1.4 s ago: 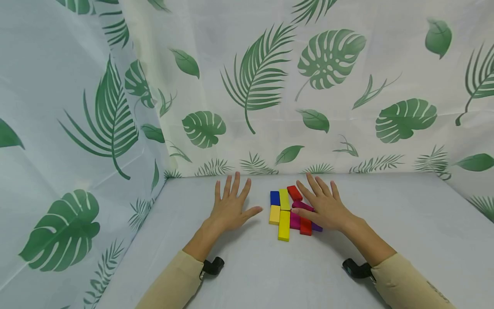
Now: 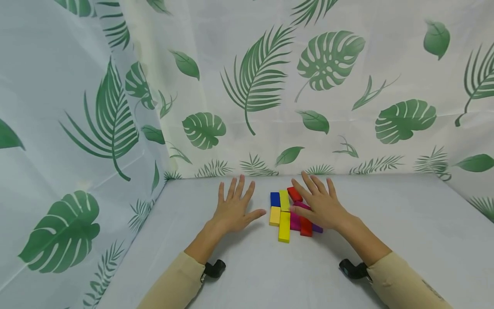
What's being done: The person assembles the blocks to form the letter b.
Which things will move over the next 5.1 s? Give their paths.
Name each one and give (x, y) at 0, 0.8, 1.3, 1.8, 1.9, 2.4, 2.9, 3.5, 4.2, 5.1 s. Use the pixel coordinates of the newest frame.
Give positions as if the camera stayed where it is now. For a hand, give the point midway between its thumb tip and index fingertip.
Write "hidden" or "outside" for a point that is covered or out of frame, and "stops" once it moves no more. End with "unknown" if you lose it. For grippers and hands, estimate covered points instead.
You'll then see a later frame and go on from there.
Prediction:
long yellow block: (284, 227) (284, 227) (285, 228) (285, 230) (285, 231) (285, 236) (286, 239) (286, 242) (282, 245) (260, 239)
long yellow block: (284, 200) (284, 200) (284, 200) (284, 200) (284, 200) (284, 202) (285, 204) (286, 204) (282, 201) (275, 208)
left hand: (268, 196) (292, 221) (293, 230) (293, 235) (294, 237) (294, 243) (294, 246) (294, 249) (289, 251) (267, 245)
right hand: (300, 195) (291, 194) (291, 200) (290, 202) (290, 202) (289, 204) (290, 205) (291, 204) (286, 202) (279, 207)

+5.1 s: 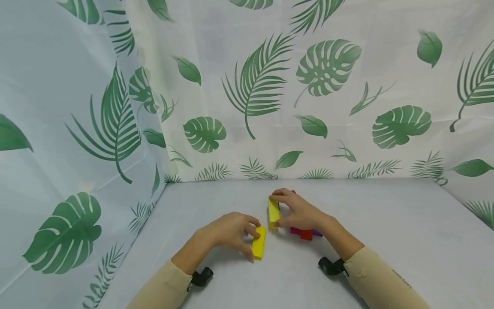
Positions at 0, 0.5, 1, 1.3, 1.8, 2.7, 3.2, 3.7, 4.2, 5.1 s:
long yellow block: (259, 242) (252, 243) (248, 245) (248, 248) (249, 250) stops
long yellow block: (274, 210) (272, 209) (265, 208) (262, 207) (256, 218) (257, 220) (255, 221) (253, 221) stops
left hand: (266, 248) (260, 248) (256, 250) (256, 253) (257, 255) stops
right hand: (278, 210) (276, 210) (270, 209) (267, 209) (262, 218) (264, 220) (262, 222) stops

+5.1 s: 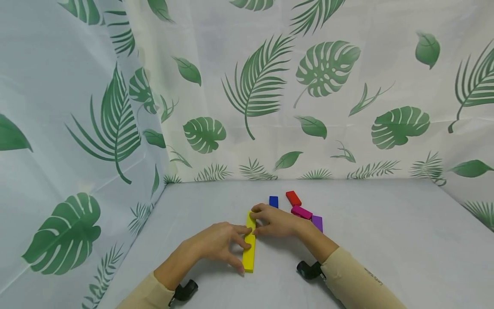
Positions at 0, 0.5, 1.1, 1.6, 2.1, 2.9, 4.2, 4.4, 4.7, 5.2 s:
short orange-yellow block: (273, 222) (273, 222) (273, 222) (273, 222) (273, 222) (273, 220) (263, 220) (262, 219) (261, 217) (261, 213)
right hand: (259, 224) (259, 224) (260, 221) (265, 212) (272, 208) (279, 217) (270, 221) (270, 221) (268, 219) (269, 214)

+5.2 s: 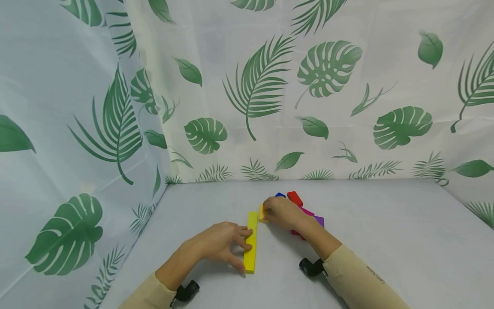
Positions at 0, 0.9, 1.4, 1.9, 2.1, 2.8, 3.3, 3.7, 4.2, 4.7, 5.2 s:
short orange-yellow block: (262, 214) (262, 209) (261, 208) (262, 206) (260, 205) (256, 205) stops
right hand: (270, 214) (270, 210) (269, 208) (269, 206) (268, 205) (264, 205) stops

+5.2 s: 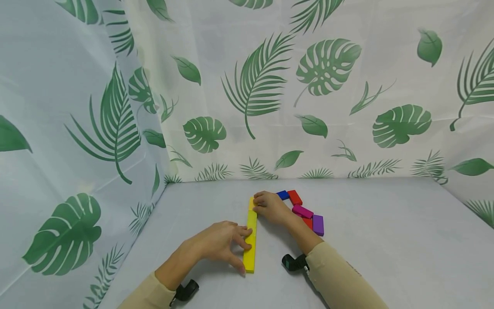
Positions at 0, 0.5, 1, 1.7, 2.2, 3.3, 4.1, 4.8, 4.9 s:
blue block: (283, 195) (283, 195) (283, 195) (283, 195) (283, 195) (275, 198) (272, 202) stops
right hand: (261, 205) (260, 205) (260, 204) (267, 196) (274, 193) (280, 198) stops

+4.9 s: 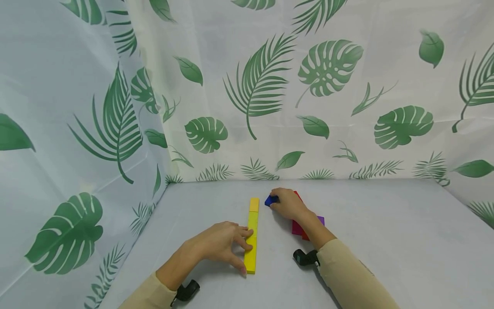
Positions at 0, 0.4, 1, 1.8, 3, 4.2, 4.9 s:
blue block: (272, 200) (271, 198) (270, 194) (267, 191) (260, 191) (257, 191) (255, 191)
right hand: (278, 199) (277, 198) (277, 193) (275, 191) (268, 191) stops

